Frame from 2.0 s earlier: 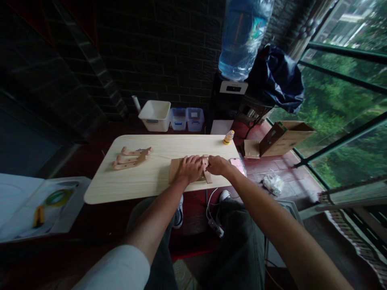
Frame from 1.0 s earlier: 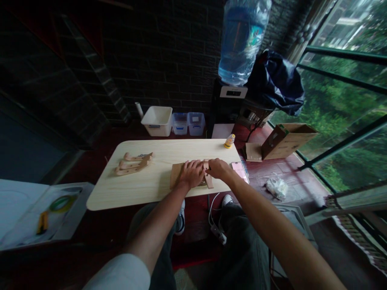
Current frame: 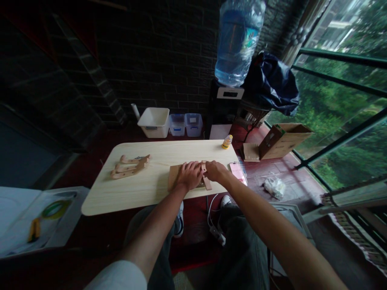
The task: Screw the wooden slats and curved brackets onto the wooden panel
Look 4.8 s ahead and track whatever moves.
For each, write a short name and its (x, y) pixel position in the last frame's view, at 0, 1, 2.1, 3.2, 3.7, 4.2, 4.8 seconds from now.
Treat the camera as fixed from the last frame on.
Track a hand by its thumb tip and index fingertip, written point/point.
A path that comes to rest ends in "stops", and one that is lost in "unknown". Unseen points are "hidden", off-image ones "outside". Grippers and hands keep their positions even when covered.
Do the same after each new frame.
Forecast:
yellow and black screwdriver: hidden hidden (210, 172) hidden hidden hidden (225, 175)
right hand: (205, 173)/(207, 167) (207, 173)/(208, 168) (208, 174)/(210, 170) (206, 174)/(208, 168) (207, 175)/(210, 171) (206, 174)/(209, 170) (226, 177)/(227, 177)

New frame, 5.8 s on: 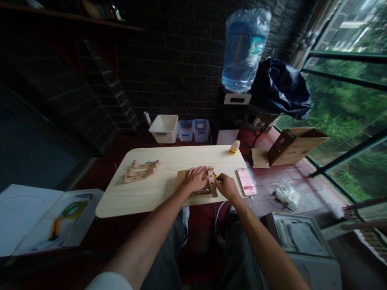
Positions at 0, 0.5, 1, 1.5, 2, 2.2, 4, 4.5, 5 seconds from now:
yellow and black screwdriver: (218, 178) (234, 184) (235, 187) (231, 191) (229, 190) (229, 191) hidden (228, 182) (221, 185)
small metal screw: hidden (224, 181) (228, 181) (224, 187) (223, 187) (224, 188) hidden (225, 181) (214, 183)
left hand: (208, 176)/(209, 169) (225, 183)/(224, 185) (228, 180)/(225, 181) (225, 186)/(225, 188) (225, 186)/(225, 187) (226, 186)/(226, 187) (164, 153)/(163, 153) (210, 179)/(211, 178) (210, 181)/(212, 180)
right hand: (216, 180)/(217, 183) (227, 184)/(225, 183) (231, 188)/(229, 191) (228, 195)/(227, 191) (226, 194)/(223, 189) (227, 193)/(224, 189) unknown

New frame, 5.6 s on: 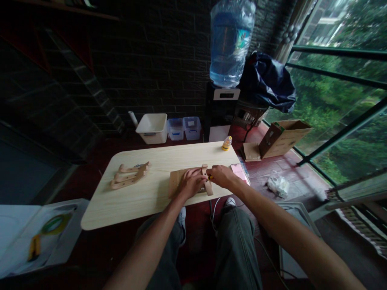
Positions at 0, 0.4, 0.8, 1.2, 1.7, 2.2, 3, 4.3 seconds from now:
right hand: (210, 178)/(209, 177) (207, 176)/(202, 175) (207, 177)/(203, 174) (208, 178)/(207, 171) (206, 178)/(207, 171) (206, 179)/(208, 172) (207, 178)/(206, 172) (202, 182)/(203, 180)

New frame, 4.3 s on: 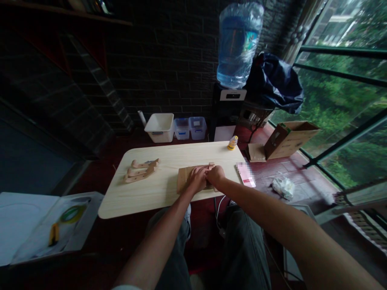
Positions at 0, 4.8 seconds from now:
left hand: (205, 175)/(211, 171) (140, 162)/(133, 165)
right hand: (209, 178)/(210, 177) (232, 175)/(226, 176)

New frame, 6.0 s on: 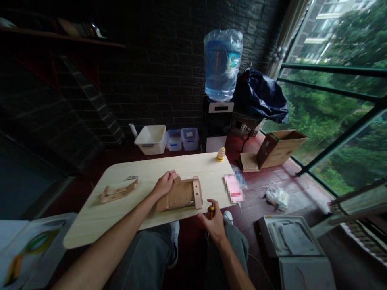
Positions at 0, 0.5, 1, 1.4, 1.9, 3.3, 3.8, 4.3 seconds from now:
wooden panel: (178, 196) (179, 202) (181, 209) (182, 209) (182, 209) (181, 209) (187, 217) (187, 215)
curved wooden bracket: (197, 193) (195, 186) (186, 184) (186, 182) (186, 182) (185, 183) (190, 187) (193, 187)
curved wooden bracket: (175, 177) (167, 185) (174, 202) (187, 203) (186, 197) (185, 198) (191, 203) (191, 201)
left hand: (173, 174)/(174, 175) (162, 185)/(162, 186) (161, 204)/(160, 200) (171, 201)/(170, 196) (170, 200)/(170, 193) (176, 202)/(174, 197) (182, 208)/(180, 203) (182, 205)/(179, 200)
right hand: (201, 215)/(208, 202) (207, 209)/(212, 216) (200, 210)/(204, 216) (200, 207)/(206, 212) (205, 203)/(210, 209) (201, 204)/(205, 209) (201, 206)/(206, 211) unknown

